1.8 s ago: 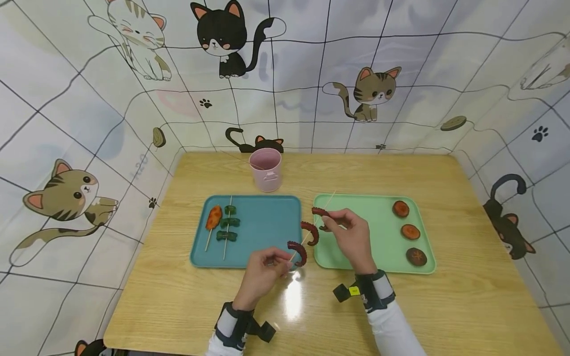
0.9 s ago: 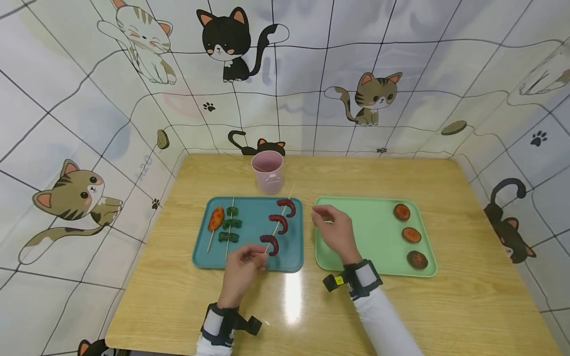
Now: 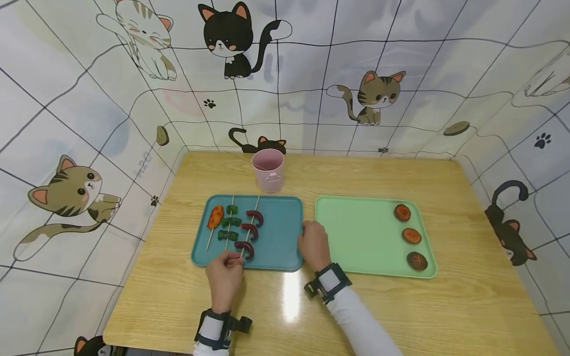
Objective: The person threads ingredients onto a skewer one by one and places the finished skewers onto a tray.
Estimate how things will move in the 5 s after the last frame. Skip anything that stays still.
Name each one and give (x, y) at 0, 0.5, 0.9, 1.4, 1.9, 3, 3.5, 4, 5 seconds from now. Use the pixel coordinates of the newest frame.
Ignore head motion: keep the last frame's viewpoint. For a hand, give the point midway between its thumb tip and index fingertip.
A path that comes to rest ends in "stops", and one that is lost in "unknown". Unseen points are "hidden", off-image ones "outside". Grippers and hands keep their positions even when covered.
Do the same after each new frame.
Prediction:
left hand: (243, 260) (246, 261) (249, 260) (250, 260) (253, 226) (269, 166) (269, 168) (268, 168) (261, 165)
right hand: (306, 232) (306, 230) (306, 230) (305, 230) (303, 218) (268, 157) (260, 162) (260, 161) (297, 140)

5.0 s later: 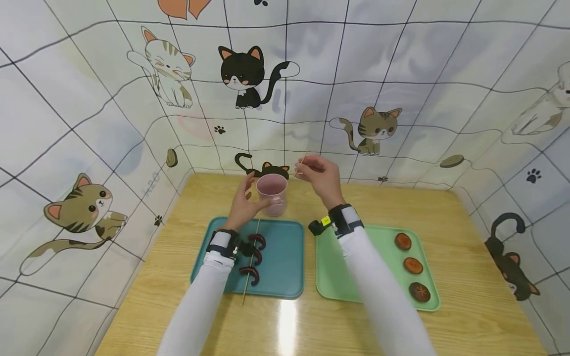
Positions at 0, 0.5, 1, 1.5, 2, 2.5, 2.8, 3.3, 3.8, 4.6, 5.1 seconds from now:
bamboo skewer: (298, 166) (319, 209) (320, 249) (319, 260) (310, 256) (305, 254) (303, 253) (302, 254) (303, 255) (324, 265) (325, 264)
brown and orange mushroom: (403, 241) (403, 241) (403, 241) (403, 241) (403, 241) (403, 241) (403, 241) (404, 239) (400, 231) (362, 225) (356, 228)
left hand: (267, 186) (297, 228) (311, 269) (308, 284) (301, 282) (292, 282) (289, 283) (289, 285) (290, 286) (300, 300) (299, 303)
right hand: (302, 164) (323, 206) (326, 244) (324, 257) (350, 237) (399, 224) (410, 230) (408, 240) (404, 230) (371, 222) (366, 223)

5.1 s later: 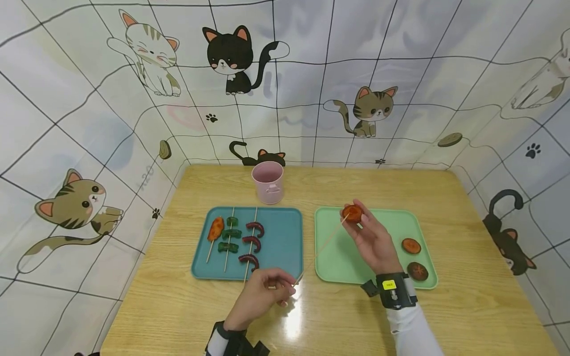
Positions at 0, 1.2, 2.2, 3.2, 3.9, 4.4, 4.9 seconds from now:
bamboo skewer: (322, 250) (318, 248) (315, 244) (313, 245) (309, 242) (304, 240) (302, 240)
brown and orange mushroom: (353, 214) (336, 223) (316, 241) (309, 251) (305, 249) (298, 248) (297, 247)
left hand: (297, 288) (299, 281) (302, 273) (299, 276) (293, 272) (288, 271) (287, 271)
right hand: (362, 208) (344, 219) (323, 241) (316, 251) (340, 230) (383, 221) (413, 242)

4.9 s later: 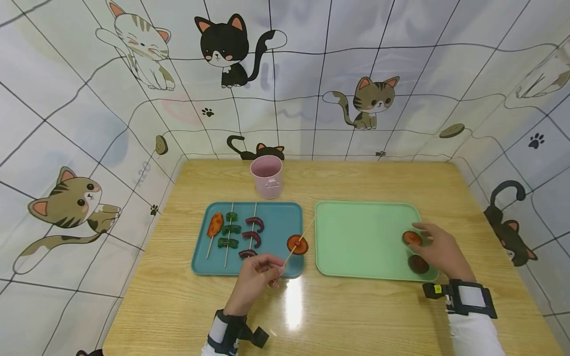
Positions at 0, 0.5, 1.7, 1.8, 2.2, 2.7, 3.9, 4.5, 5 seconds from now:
bamboo skewer: (303, 236) (303, 237) (323, 243) (323, 244) (324, 243) (323, 244) (316, 239) (310, 239) (308, 238)
brown and orange mushroom: (297, 244) (297, 245) (313, 255) (314, 256) (314, 257) (312, 257) (308, 248) (304, 247) (302, 246)
brown and orange mushroom: (411, 238) (411, 238) (372, 209) (367, 208) (358, 209) (356, 209) (327, 225) (317, 232) (314, 231)
left hand: (287, 267) (287, 268) (298, 277) (299, 279) (301, 281) (299, 280) (296, 270) (292, 269) (289, 268)
right hand: (414, 236) (414, 240) (377, 210) (371, 210) (362, 210) (360, 211) (332, 228) (375, 225) (418, 246)

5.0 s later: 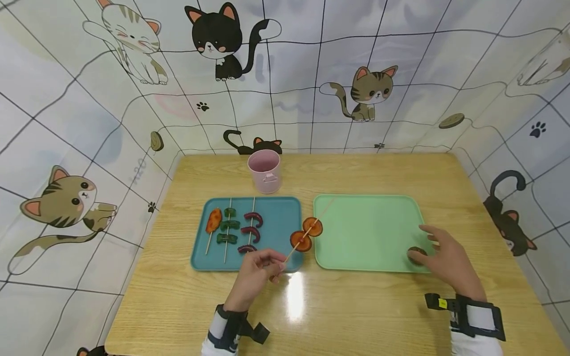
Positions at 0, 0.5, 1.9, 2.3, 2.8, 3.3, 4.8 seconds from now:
bamboo skewer: (306, 233) (306, 234) (321, 238) stops
brown and orange mushroom: (301, 241) (300, 242) (312, 248) (311, 249) stops
brown and orange mushroom: (313, 226) (312, 228) (326, 234) (325, 235) stops
brown and orange mushroom: (417, 255) (416, 255) (371, 207) (359, 205) (353, 205) (350, 208) (337, 223)
left hand: (288, 263) (288, 263) (297, 269) (297, 271) stops
right hand: (417, 239) (418, 257) (374, 206) (363, 204) (359, 204) (361, 203) (347, 218)

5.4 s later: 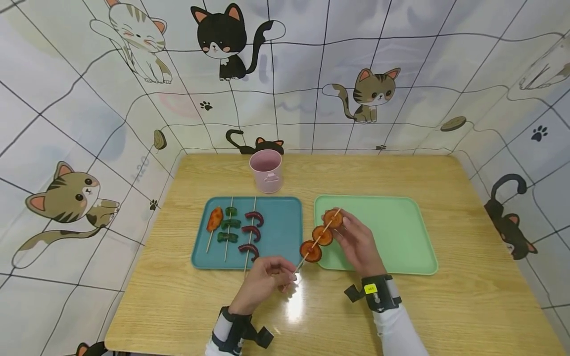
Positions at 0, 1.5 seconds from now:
bamboo skewer: (318, 240) (272, 231)
brown and orange mushroom: (311, 251) (272, 238)
brown and orange mushroom: (322, 235) (273, 224)
brown and orange mushroom: (333, 219) (273, 210)
left hand: (297, 274) (276, 262)
right hand: (342, 213) (306, 234)

